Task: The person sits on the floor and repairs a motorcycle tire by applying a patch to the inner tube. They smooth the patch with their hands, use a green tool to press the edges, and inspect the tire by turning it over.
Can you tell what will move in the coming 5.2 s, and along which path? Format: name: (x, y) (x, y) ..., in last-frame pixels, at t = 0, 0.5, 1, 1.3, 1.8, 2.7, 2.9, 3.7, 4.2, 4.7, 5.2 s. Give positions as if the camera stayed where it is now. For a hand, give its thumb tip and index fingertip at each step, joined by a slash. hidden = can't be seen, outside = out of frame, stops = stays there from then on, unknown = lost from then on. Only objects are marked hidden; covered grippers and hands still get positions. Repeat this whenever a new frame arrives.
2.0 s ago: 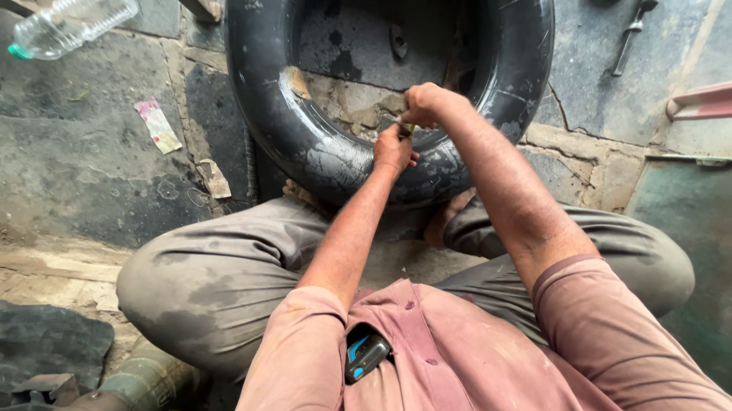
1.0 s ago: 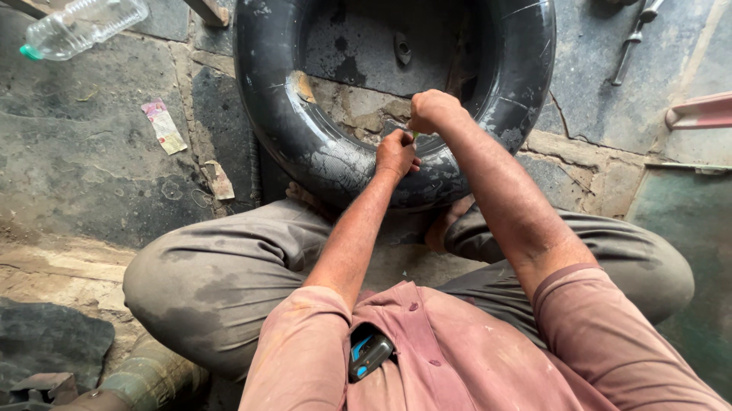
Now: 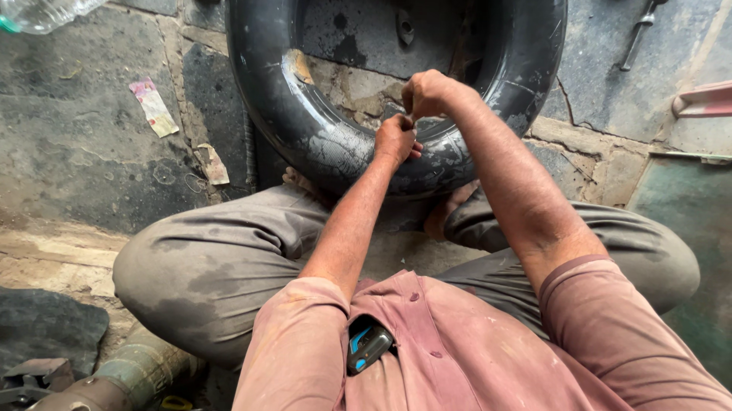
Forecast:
black rubber inner tube: (364, 160) (364, 159) (365, 159) (365, 157) (364, 158) (416, 156) (418, 145) (408, 171) (396, 174) (385, 163) (429, 82)
small green-handled tool: (412, 118) (412, 118) (415, 115) (412, 115) (419, 94) hidden hidden (211, 386) stops
right hand: (414, 121)/(412, 110) (412, 115)/(413, 105) (412, 111)/(424, 105) (410, 116)/(418, 101) (418, 104)/(411, 87) (391, 121)/(397, 103) (394, 117)/(396, 102) (371, 179)/(371, 128) (375, 207)/(370, 139) (373, 201)/(358, 132) (456, 155)/(442, 12)

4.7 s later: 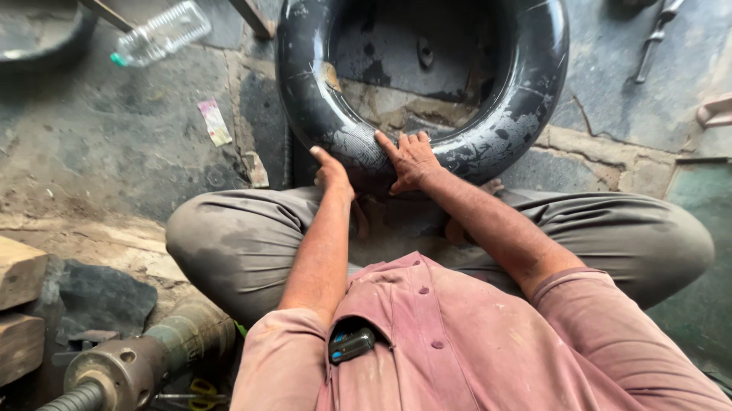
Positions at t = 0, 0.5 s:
black rubber inner tube: (406, 160) (431, 62)
left hand: (311, 151)/(328, 171) (312, 81)/(365, 58)
right hand: (396, 194)/(379, 129) (450, 105)/outside

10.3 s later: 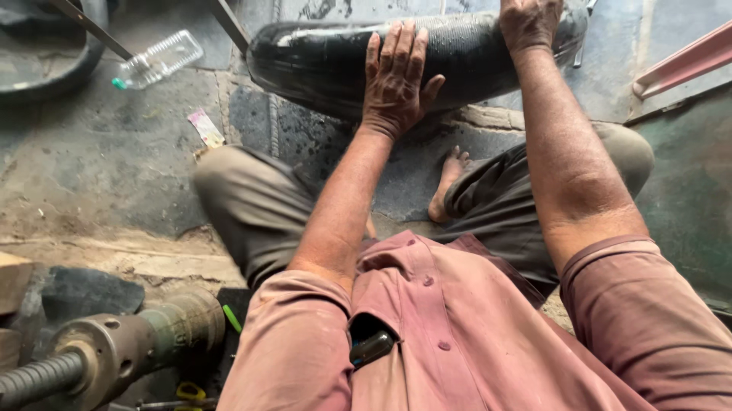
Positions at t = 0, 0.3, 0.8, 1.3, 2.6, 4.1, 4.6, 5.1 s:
black rubber inner tube: (417, 66) (425, 55) (434, 45) (425, 64) (428, 65) (417, 60) stops
left hand: (443, 75)/(423, 32) (444, 68)/(425, 24) (395, 11)/(369, 28) (323, 1)/(272, 22) (335, 33)/(292, 28) (336, 22)/(293, 19) stops

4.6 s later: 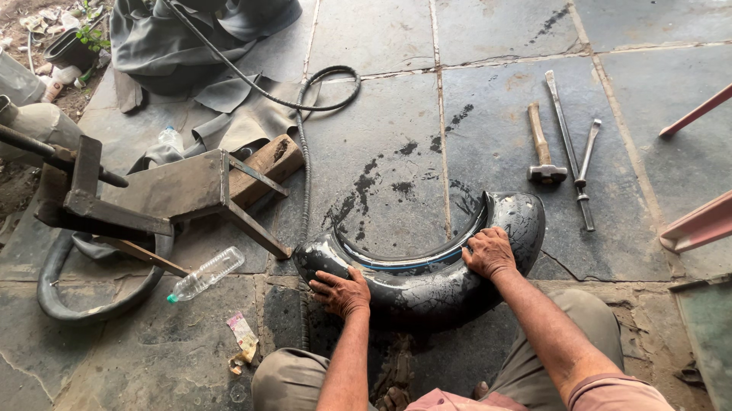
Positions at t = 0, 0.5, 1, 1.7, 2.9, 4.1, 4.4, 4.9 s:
black rubber inner tube: (423, 291) (425, 292) (423, 291) (422, 298) (413, 294) (391, 276) (407, 335) (375, 298)
left hand: (351, 268)/(316, 272) (351, 270)/(316, 273) (350, 270)/(314, 273) (353, 277)/(313, 274) (312, 277)/(332, 276) (307, 312)/(348, 277) (332, 352)/(365, 324) (318, 325)/(356, 296)
right hand: (463, 249)/(472, 244) (463, 250)/(472, 245) (462, 251)/(472, 246) (463, 253)/(474, 251) (477, 340)/(462, 261) unknown

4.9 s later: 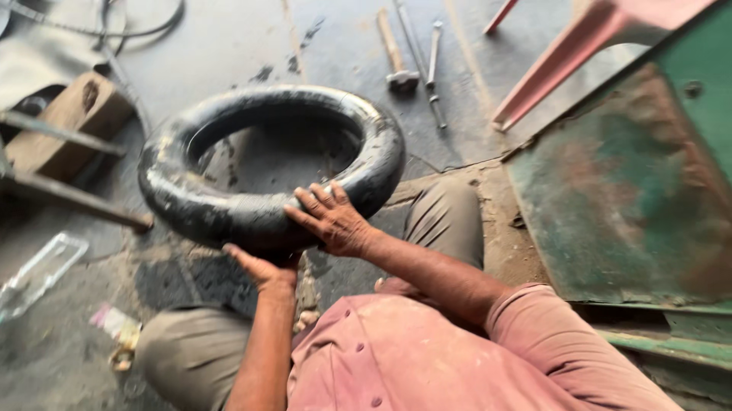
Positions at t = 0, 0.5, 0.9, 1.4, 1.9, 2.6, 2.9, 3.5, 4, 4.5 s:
black rubber inner tube: (274, 205) (250, 135) (282, 87) (273, 97) (302, 157) (308, 191) (310, 190) (313, 208) (319, 232) (337, 239)
left hand: (223, 251)/(257, 217) (192, 185)/(232, 154) (219, 113)/(267, 119) (207, 83)/(162, 67) (277, 169)/(243, 156) (302, 193)/(278, 179) (311, 203)/(286, 188) (246, 171)/(203, 177) (244, 205)/(208, 220) (230, 226)/(211, 255)
right hand: (315, 240)/(288, 206) (292, 161)/(261, 125) (275, 111)/(242, 83) (313, 93)/(284, 54) (347, 167)/(324, 119) (368, 155)/(373, 133) (389, 158)/(389, 130) (400, 179)/(399, 148) (397, 150)/(422, 135) (403, 157)/(424, 143)

